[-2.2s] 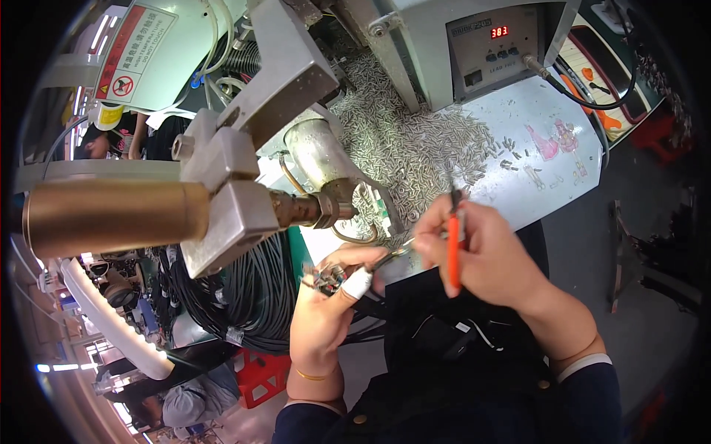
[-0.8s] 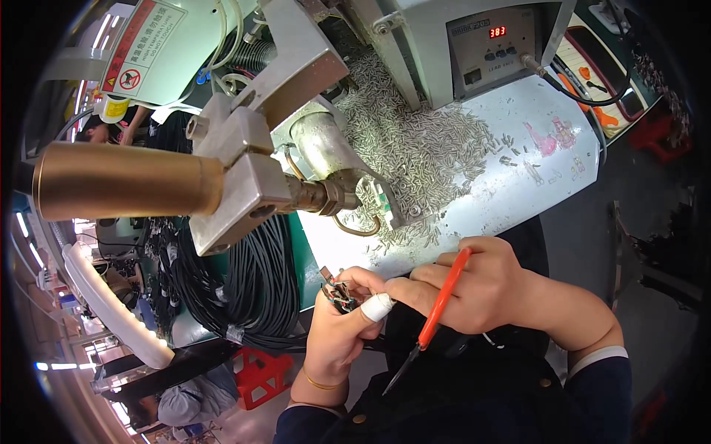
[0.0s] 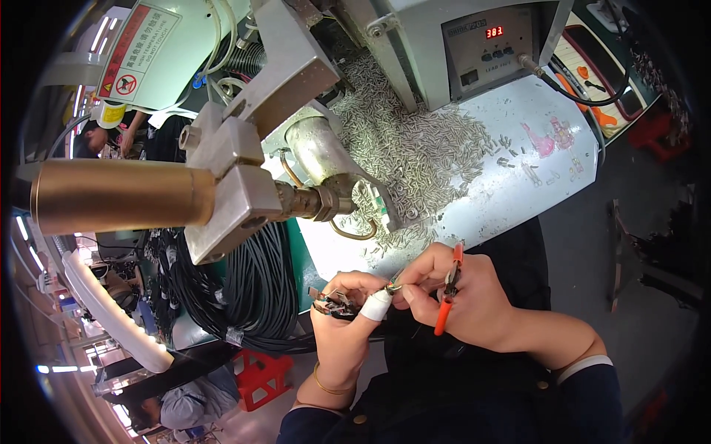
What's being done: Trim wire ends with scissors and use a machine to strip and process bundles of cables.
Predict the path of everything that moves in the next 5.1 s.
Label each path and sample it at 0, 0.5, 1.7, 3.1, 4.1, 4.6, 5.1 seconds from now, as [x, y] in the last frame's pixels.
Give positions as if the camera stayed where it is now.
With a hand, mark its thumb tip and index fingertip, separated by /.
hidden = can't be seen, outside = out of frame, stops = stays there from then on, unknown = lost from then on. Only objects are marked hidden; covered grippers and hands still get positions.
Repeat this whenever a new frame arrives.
orange-handled scissors: [451, 286] [420, 303] [402, 198] [441, 249] [432, 323] [428, 320] [435, 288]
bundle of black cables with connector ends: [349, 304] [346, 310] [349, 250] [370, 335] [359, 322] [369, 325] [376, 331]
left hand: [386, 296]/[373, 282] [379, 292]/[367, 286] [353, 232]/[343, 217] [391, 306]/[392, 296] [392, 300]/[380, 289] [392, 304]/[384, 290] [393, 304]/[388, 293]
right hand: [406, 295]/[414, 283] [402, 320]/[436, 304] [383, 211]/[398, 201] [410, 274]/[429, 284] [417, 292]/[414, 290] [411, 301]/[418, 294] [420, 295]/[434, 297]

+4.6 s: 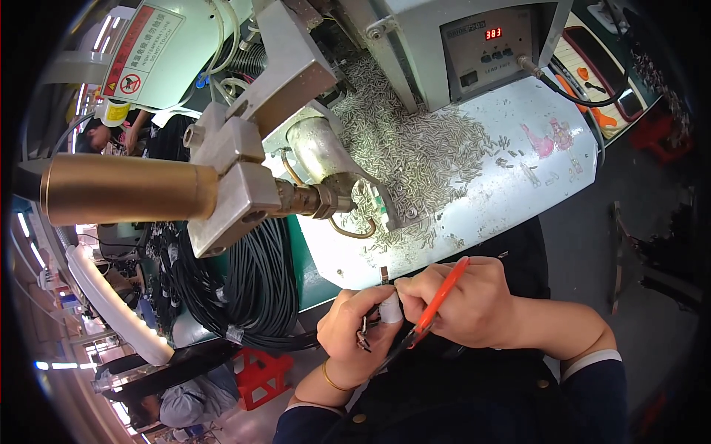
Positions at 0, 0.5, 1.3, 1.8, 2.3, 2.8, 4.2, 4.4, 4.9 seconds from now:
orange-handled scissors: [427, 319] [434, 286] [428, 309] [423, 295] [436, 205] [402, 195] [432, 289] [423, 287] [420, 271]
bundle of black cables with connector ends: [369, 322] [376, 329] [345, 315] [339, 303] [340, 234] [347, 247] [365, 321] [358, 314] [365, 329]
left hand: [391, 302]/[384, 287] [393, 302]/[387, 291] [381, 296]/[368, 285] [377, 286]/[367, 276] [361, 222]/[361, 215] [357, 230]/[345, 218] [398, 320]/[403, 295] [391, 310]/[393, 299] [381, 303]/[384, 297]
right hand: [410, 299]/[418, 292] [419, 293]/[433, 295] [401, 294]/[409, 288] [413, 307]/[448, 300] [405, 218]/[420, 229] [385, 208]/[398, 207] [411, 289]/[410, 281] [401, 282]/[412, 282] [395, 280]/[415, 300]

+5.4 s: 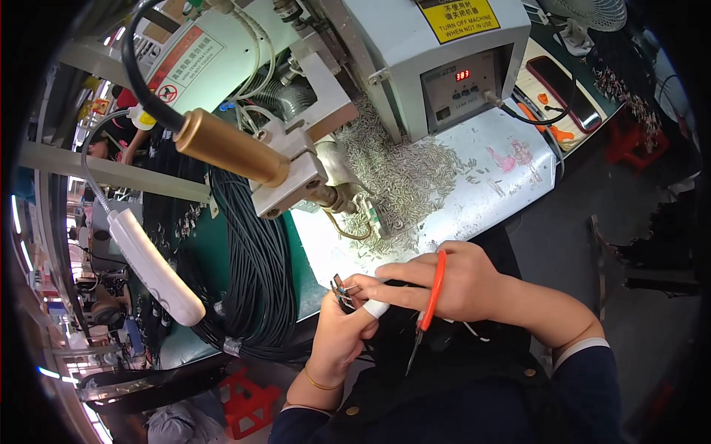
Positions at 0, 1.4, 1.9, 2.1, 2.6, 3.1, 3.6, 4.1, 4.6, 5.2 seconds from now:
orange-handled scissors: [427, 315] [418, 302] [423, 263] [393, 211] [388, 217] [412, 233] [414, 263] [412, 305] [421, 294] [411, 282]
bundle of black cables with connector ends: [351, 297] [346, 314] [329, 250] [342, 240] [347, 255] [334, 259] [365, 297] [340, 290] [345, 306] [350, 308]
left hand: [382, 298]/[378, 289] [379, 302]/[369, 292] [357, 241]/[354, 240] [359, 231]/[355, 224] [356, 239]/[350, 227] [356, 253]/[359, 243] [389, 293]/[389, 280] [368, 291]/[361, 280] [367, 286]/[356, 280] [377, 290]/[365, 281]
right hand: [408, 294]/[390, 280] [402, 310]/[426, 300] [399, 267]/[413, 275] [381, 219]/[394, 219] [383, 230]/[390, 221] [387, 244]/[396, 241] [395, 265]/[411, 265] [390, 286]/[392, 278] [399, 277]/[394, 263] [388, 278]/[391, 276]

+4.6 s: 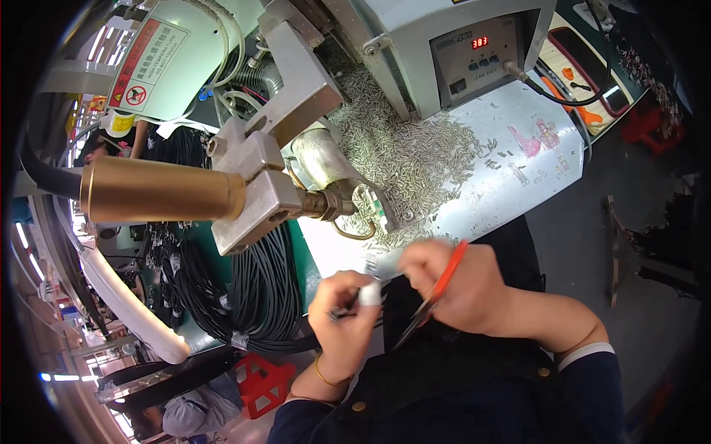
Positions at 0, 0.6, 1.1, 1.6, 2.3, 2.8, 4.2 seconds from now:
orange-handled scissors: [431, 300] [421, 281] [422, 292] [430, 279] [399, 202] [407, 214] [427, 322]
bundle of black cables with connector ends: [349, 307] [354, 311] [340, 303] [335, 260] [346, 250] [339, 242] [345, 295]
left hand: [373, 284]/[361, 280] [383, 290]/[370, 280] [377, 291]/[365, 280] [366, 253]/[362, 251] [359, 230]/[357, 217] [362, 239]/[362, 225] [384, 291]/[374, 276]
right hand: [408, 278]/[402, 264] [396, 277]/[399, 274] [403, 308]/[434, 292] [405, 290]/[430, 295] [382, 211]/[395, 210] [390, 222]/[395, 216] [417, 283]/[395, 273]

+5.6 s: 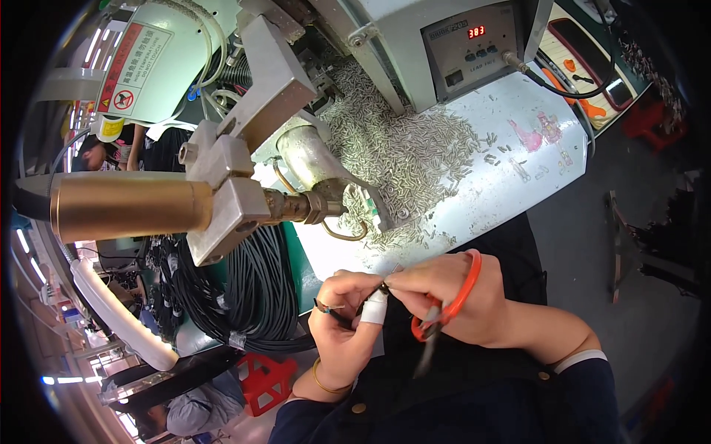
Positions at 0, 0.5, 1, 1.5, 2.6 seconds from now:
orange-handled scissors: [439, 316] [424, 325] [424, 296] [431, 275] [398, 204]
bundle of black cables with connector ends: [349, 314] [369, 316] [341, 309] [328, 257] [340, 244]
left hand: [383, 295]/[371, 280] [386, 294]/[380, 286] [378, 298]/[367, 285] [360, 249]/[358, 241] [350, 234]/[348, 220]
right hand: [406, 288]/[398, 275] [413, 278]/[411, 276] [406, 305]/[428, 292] [399, 282]/[418, 292] [380, 215]/[391, 202]

